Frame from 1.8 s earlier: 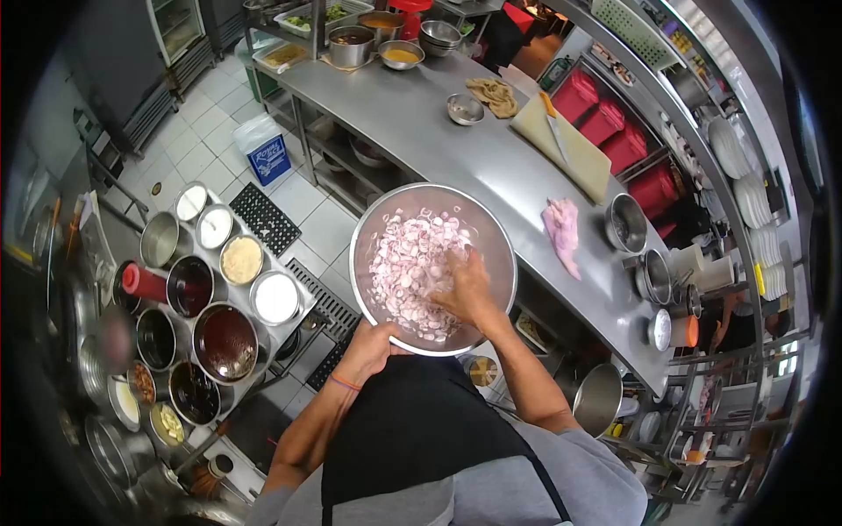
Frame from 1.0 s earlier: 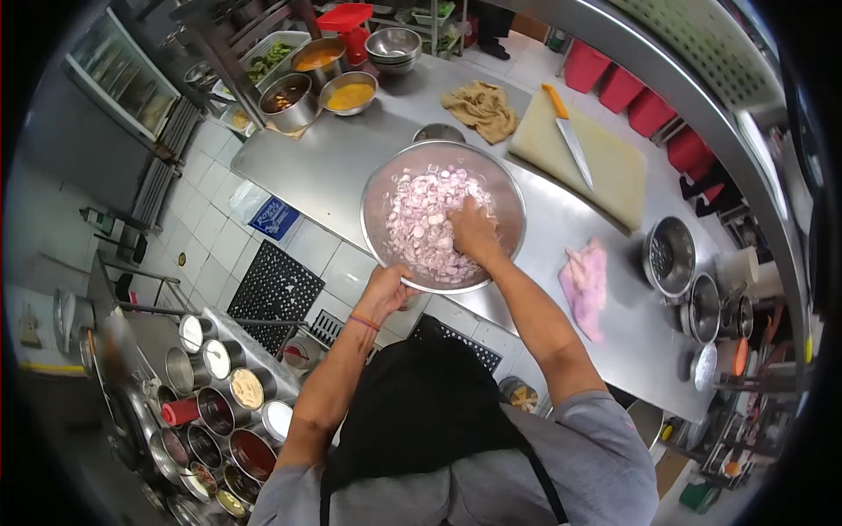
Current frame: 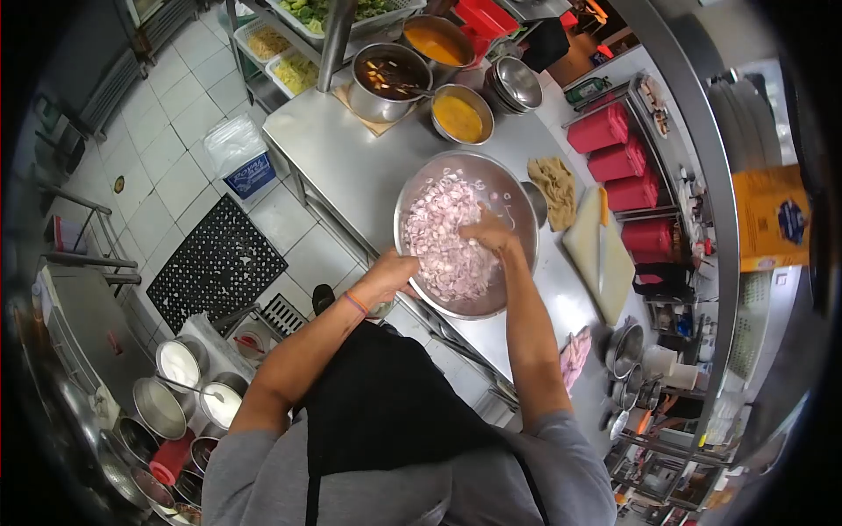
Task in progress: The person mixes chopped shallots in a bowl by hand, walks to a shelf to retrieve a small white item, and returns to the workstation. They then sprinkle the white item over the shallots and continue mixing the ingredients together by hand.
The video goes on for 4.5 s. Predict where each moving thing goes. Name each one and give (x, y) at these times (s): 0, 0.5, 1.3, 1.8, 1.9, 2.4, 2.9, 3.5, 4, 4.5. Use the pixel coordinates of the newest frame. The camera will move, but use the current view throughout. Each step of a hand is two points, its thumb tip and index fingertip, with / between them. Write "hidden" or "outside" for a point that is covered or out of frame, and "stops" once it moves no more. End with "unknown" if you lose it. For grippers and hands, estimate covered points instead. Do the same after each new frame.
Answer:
large steel mixing bowl: (466, 235) (479, 220) stops
sliced pink shallots: (450, 234) (461, 221) (462, 217) (462, 222) stops
left hand: (421, 266)/(426, 255) (444, 244)/(445, 231) (278, 220)/(278, 222) (219, 290)/(211, 283) (218, 286)/(211, 275) (207, 263)/(211, 264) (205, 254)/(209, 254) (169, 260)/(175, 262) (168, 251)/(171, 251) (160, 217)/(163, 217)
right hand: (462, 233)/(474, 204) (498, 208)/(500, 195) (434, 217)/(445, 182) (478, 193)/(492, 190) (504, 208)/(514, 194) (508, 213)/(516, 204) (385, 113)/(400, 94) outside outside outside

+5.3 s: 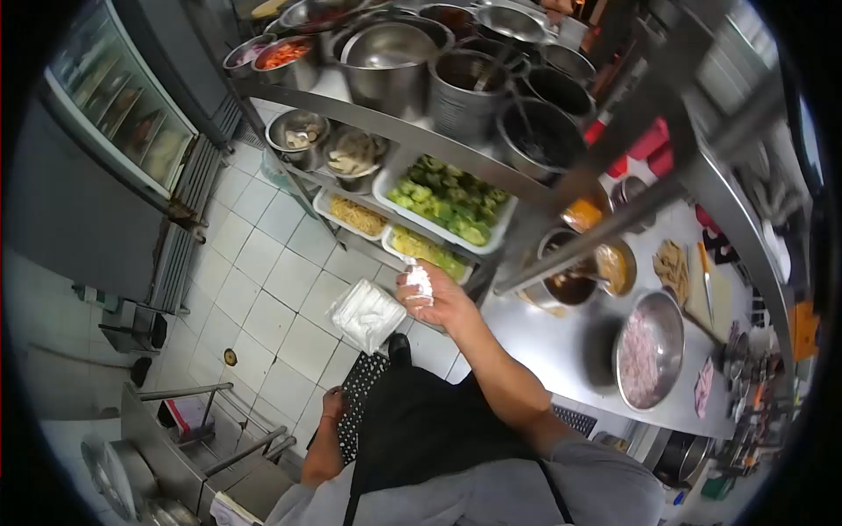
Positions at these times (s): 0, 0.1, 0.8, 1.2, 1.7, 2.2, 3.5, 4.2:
handful of white powder: (418, 284) (446, 302) (650, 364) (635, 360) hidden hidden hidden hidden
left hand: (340, 394)/(342, 390) (349, 395)/(351, 391) (378, 388)/(373, 377) (459, 384)/(455, 372) (606, 356)/(612, 345) (645, 353)/(632, 329) (649, 337)/(646, 317) (648, 362)/(642, 345)
right hand: (411, 258)/(406, 270) (443, 275)/(437, 288) (667, 368)/(670, 351) (634, 381)/(654, 350) (654, 356)/(670, 329) (635, 361)/(640, 354) (654, 351)/(665, 333) (622, 382)/(636, 367)

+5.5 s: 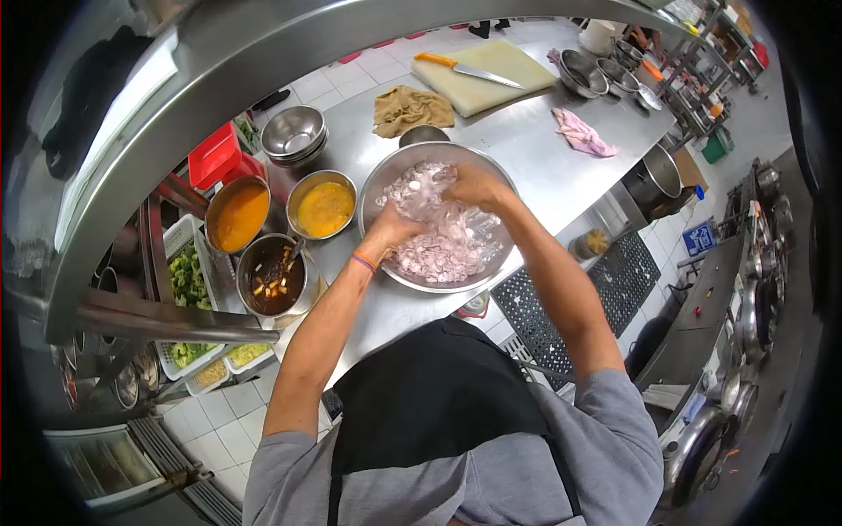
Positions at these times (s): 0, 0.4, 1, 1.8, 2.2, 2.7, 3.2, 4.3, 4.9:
left hand: (430, 226)/(419, 202) (433, 221)/(405, 189) (442, 227)/(434, 219) (434, 281)/(434, 219) (438, 220)/(423, 191) (439, 215)/(447, 224) (426, 214)/(406, 203) (436, 208)/(423, 199) (416, 188)/(429, 190)
right hand: (442, 198)/(440, 182) (416, 189)/(421, 185) (450, 240)/(448, 218) (460, 276)/(461, 227) (443, 214)/(444, 191) (438, 219)/(439, 231) (451, 195)/(449, 182) (448, 183)/(455, 175) (429, 179)/(426, 181)

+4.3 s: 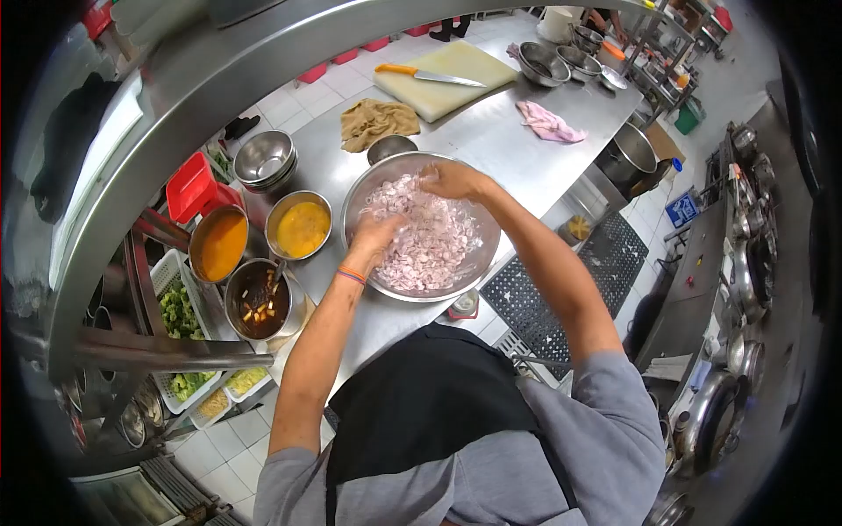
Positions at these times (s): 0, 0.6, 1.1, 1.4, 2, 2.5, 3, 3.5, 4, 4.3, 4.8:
left hand: (407, 215)/(395, 208) (387, 198)/(401, 198) (420, 221)/(414, 227) (422, 218)/(420, 211) (405, 281)/(391, 224) (410, 230)/(400, 214) (400, 276)/(394, 213) (402, 235)/(399, 207) (422, 249)/(395, 211) (401, 231)/(392, 212) (392, 227)/(378, 204)
right hand: (417, 188)/(424, 180) (398, 188)/(396, 190) (434, 241)/(438, 217) (425, 230)/(423, 209) (450, 243)/(448, 214) (421, 212)/(419, 199) (422, 197)/(430, 203) (416, 194)/(412, 186) (412, 227)/(420, 224) (424, 202)/(428, 198) (414, 194)/(422, 180)

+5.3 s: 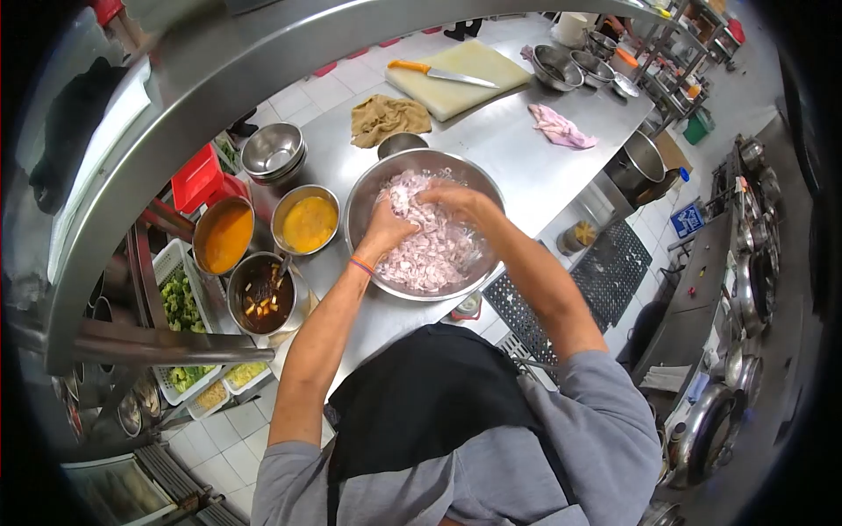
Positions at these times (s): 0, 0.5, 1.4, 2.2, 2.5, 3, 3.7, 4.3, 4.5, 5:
left hand: (422, 226)/(405, 192) (422, 243)/(411, 234) (404, 207)/(393, 189) (413, 225)/(393, 214) (429, 239)/(414, 229) (411, 210)/(405, 194) (424, 256)/(425, 235) (436, 287)/(422, 223) (419, 262)/(415, 214) (402, 245)/(372, 205)
right hand: (414, 200)/(418, 191) (440, 255)/(442, 227) (426, 193)/(441, 182) (451, 211)/(446, 195) (429, 237)/(434, 222) (441, 205)/(448, 192) (424, 252)/(439, 228) (433, 206)/(447, 201) (428, 207)/(436, 211) (425, 192)/(439, 189)

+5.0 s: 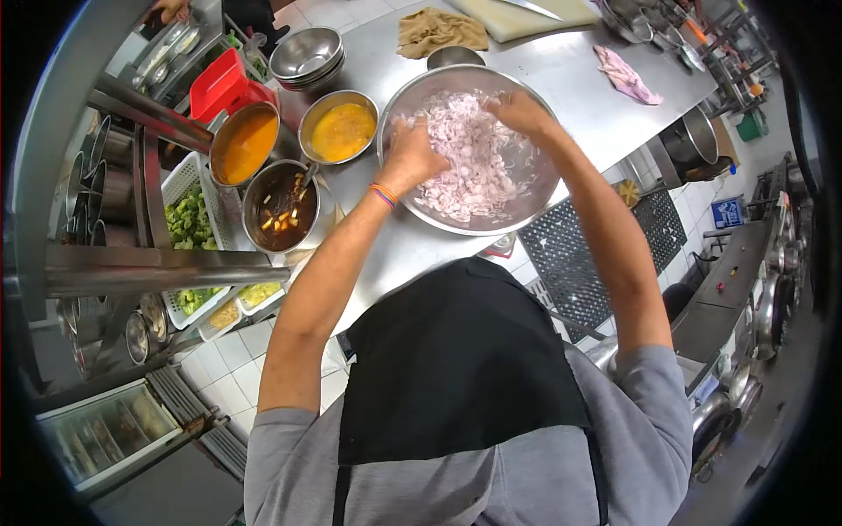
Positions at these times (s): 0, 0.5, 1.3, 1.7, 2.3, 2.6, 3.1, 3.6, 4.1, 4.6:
sliced pink shallots: (464, 158) (467, 159) (471, 163) (472, 165) (468, 156) (472, 159) (484, 157) (476, 161) stops
left hand: (447, 164)/(417, 116) (475, 160)/(475, 139) (459, 157)/(443, 118) (468, 148)/(462, 124) (453, 191)/(454, 136) (462, 150)/(461, 132) (473, 119)/(480, 83) (469, 93)/(466, 78) (458, 105)/(467, 97) (435, 127)/(444, 102)
right hand: (480, 108)/(495, 109) (473, 116)/(479, 120) (467, 116)/(465, 112) (460, 97)/(488, 115) (487, 177)/(480, 144) (501, 136)/(497, 123) (522, 98)/(513, 71) (557, 62)/(559, 55) (555, 102)/(550, 84) (513, 102)/(505, 85)

